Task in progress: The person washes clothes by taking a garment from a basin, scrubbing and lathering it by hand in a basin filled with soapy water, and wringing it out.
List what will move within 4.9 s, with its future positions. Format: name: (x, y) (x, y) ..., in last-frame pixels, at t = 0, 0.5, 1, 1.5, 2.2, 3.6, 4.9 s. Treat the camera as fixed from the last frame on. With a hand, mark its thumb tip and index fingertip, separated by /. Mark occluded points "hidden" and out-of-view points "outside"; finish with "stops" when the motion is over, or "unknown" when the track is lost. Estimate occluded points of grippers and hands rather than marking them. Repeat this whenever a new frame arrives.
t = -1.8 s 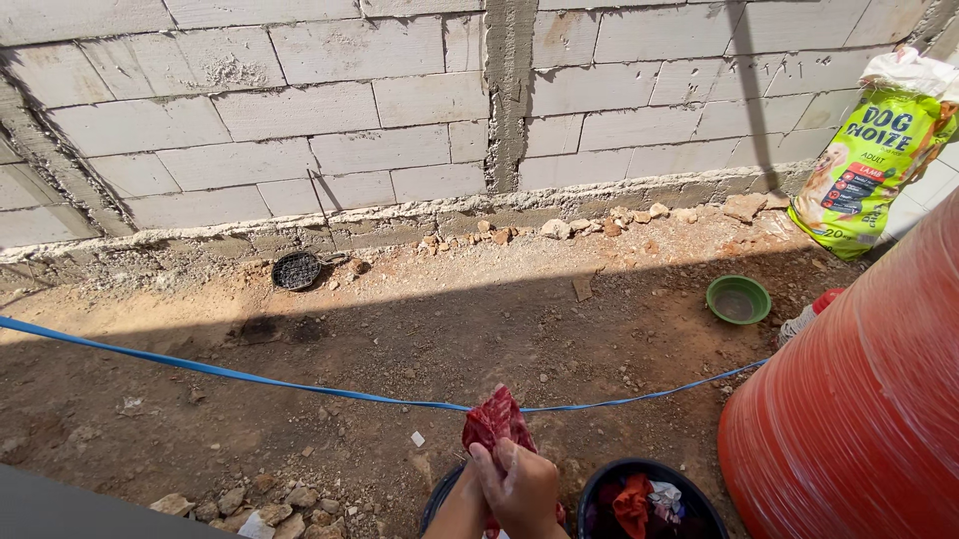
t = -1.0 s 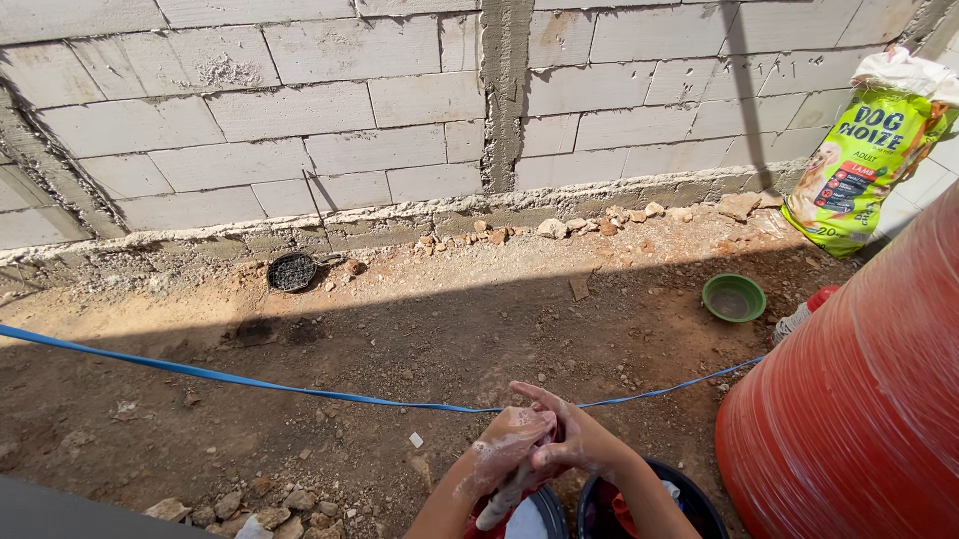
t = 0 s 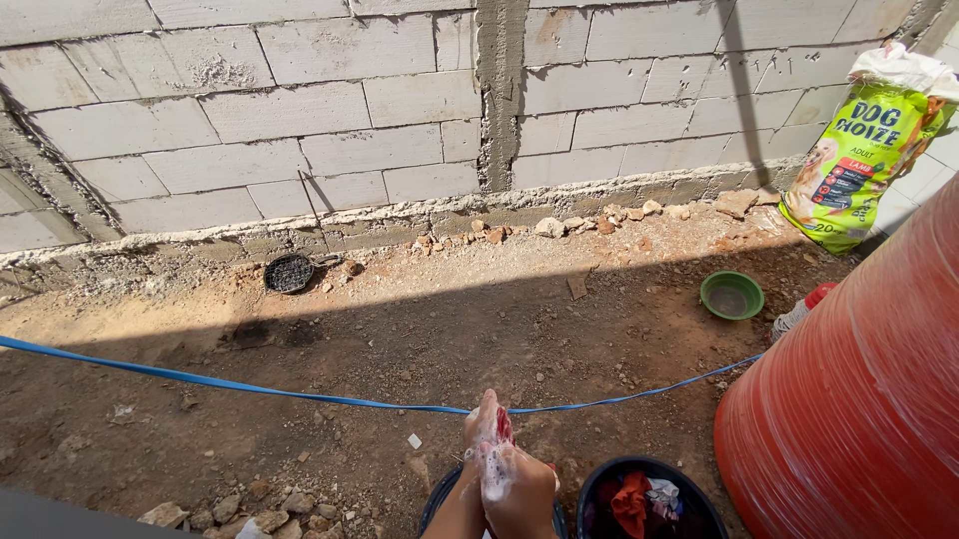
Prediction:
red and white printed garment: (502, 434) (529, 455) (520, 447) (523, 459) (520, 473) (538, 508) (548, 501)
left hand: (505, 400)/(514, 411) (521, 410)/(527, 440) (518, 418)/(523, 423) (499, 405)/(518, 406) (507, 482)/(499, 463) (569, 452)/(553, 456) (529, 427)/(546, 438)
right hand: (497, 448)/(500, 450) (517, 470)/(518, 410) (546, 414)/(542, 416) (472, 469)/(478, 466) (558, 464)/(549, 453) (573, 459)/(559, 414) (561, 403)/(558, 428)

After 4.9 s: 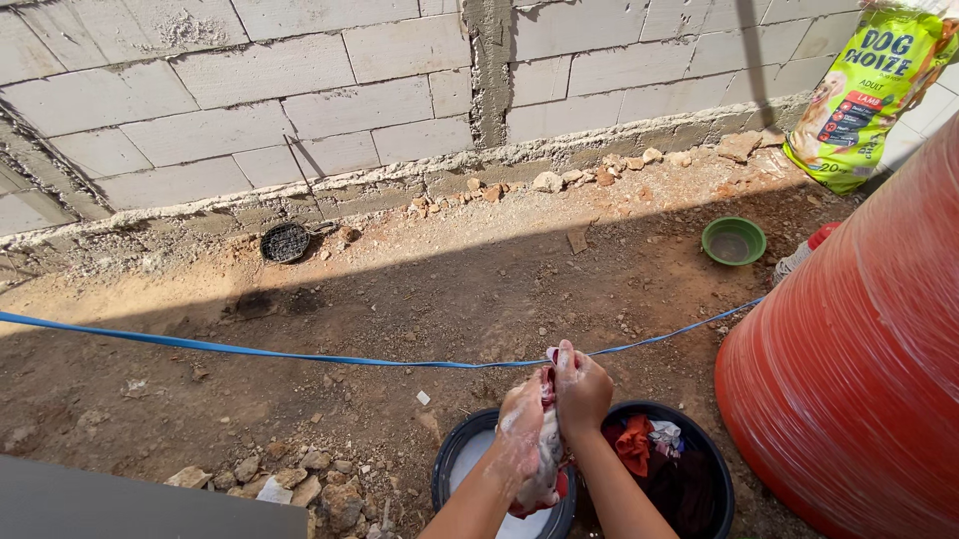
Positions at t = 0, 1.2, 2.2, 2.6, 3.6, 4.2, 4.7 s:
red and white printed garment: (547, 437) (531, 394) (539, 417) (515, 388) (511, 422) (551, 401) (528, 407)
left hand: (526, 371)/(544, 381) (526, 351)/(535, 358) (534, 359)/(543, 371) (502, 333)/(519, 346) (536, 397)/(525, 387) (522, 344)/(540, 354) (512, 348)/(525, 358)
right hand: (556, 345)/(554, 368) (535, 395)/(545, 398) (551, 396)/(540, 380) (496, 397)/(518, 401) (522, 408)/(519, 383) (560, 327)/(553, 358) (521, 376)/(514, 388)

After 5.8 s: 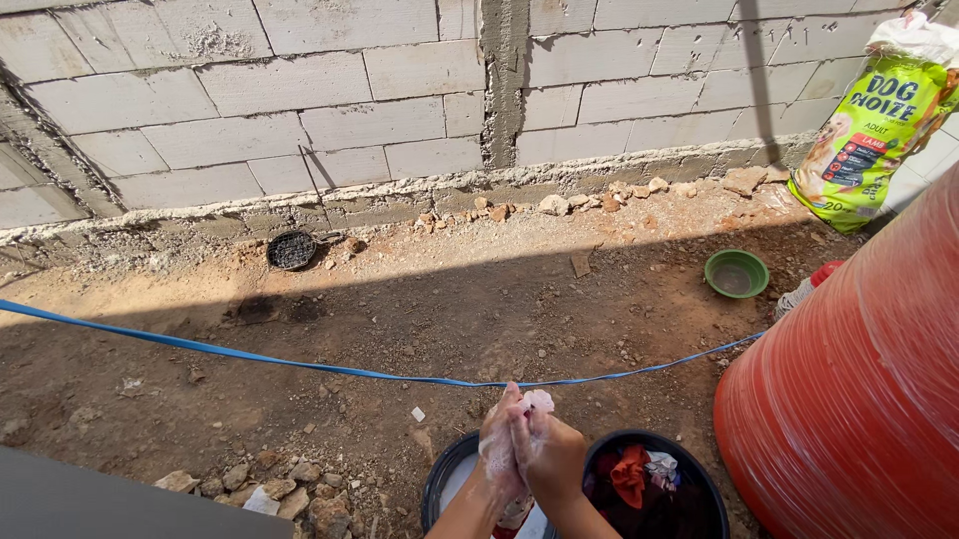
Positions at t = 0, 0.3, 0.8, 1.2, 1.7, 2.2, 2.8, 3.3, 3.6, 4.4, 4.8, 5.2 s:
red and white printed garment: (527, 427) (512, 427) (516, 480) (536, 444) (532, 435) (543, 442) (541, 425) (528, 439) (542, 448) (565, 407) (580, 405) (566, 393)
left hand: (521, 386)/(539, 395) (502, 374)/(512, 396) (537, 466)/(519, 446) (517, 381)/(529, 397) (528, 378)/(543, 384) (540, 393)/(556, 404) (517, 381)/(526, 386) (526, 398)/(542, 406) (521, 417)/(524, 432) (570, 373)/(564, 350) (527, 379)/(518, 365) (572, 353)/(561, 355)
right hand: (512, 414)/(524, 427) (509, 414)/(511, 413) (545, 470)/(549, 462) (549, 420)/(553, 408) (523, 419)/(528, 417) (550, 384)/(554, 379) (551, 425)/(554, 401) (530, 416)/(543, 406) (550, 402)/(563, 401) (590, 454)/(586, 427) (621, 410)/(613, 388) (579, 414)/(603, 345)

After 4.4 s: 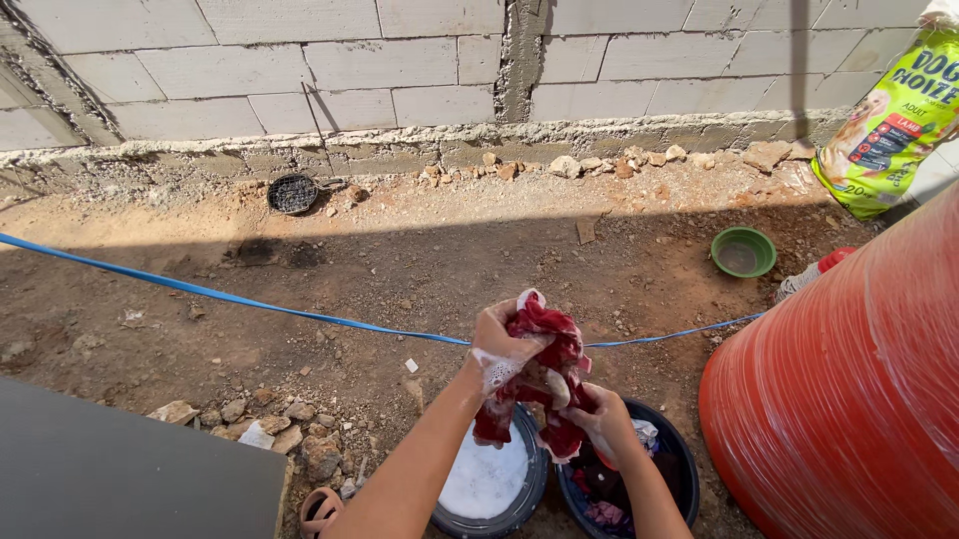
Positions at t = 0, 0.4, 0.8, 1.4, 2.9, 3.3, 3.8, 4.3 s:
red and white printed garment: (539, 371) (553, 370) (538, 358) (535, 389) (501, 390) (485, 342) (520, 372) (529, 340)
left hand: (545, 339)/(542, 316) (502, 341)/(496, 327) (548, 319)/(537, 320) (516, 416)/(482, 306) (521, 399)/(515, 384) (523, 373)/(509, 365) (539, 371)/(516, 355) (539, 360)/(537, 332)
right hand: (560, 417)/(560, 392) (593, 378)/(588, 356) (549, 379)/(582, 314) (526, 380)/(532, 345) (494, 341)/(504, 350) (506, 363)/(519, 342) (540, 353)/(518, 339) (544, 352)/(522, 337)

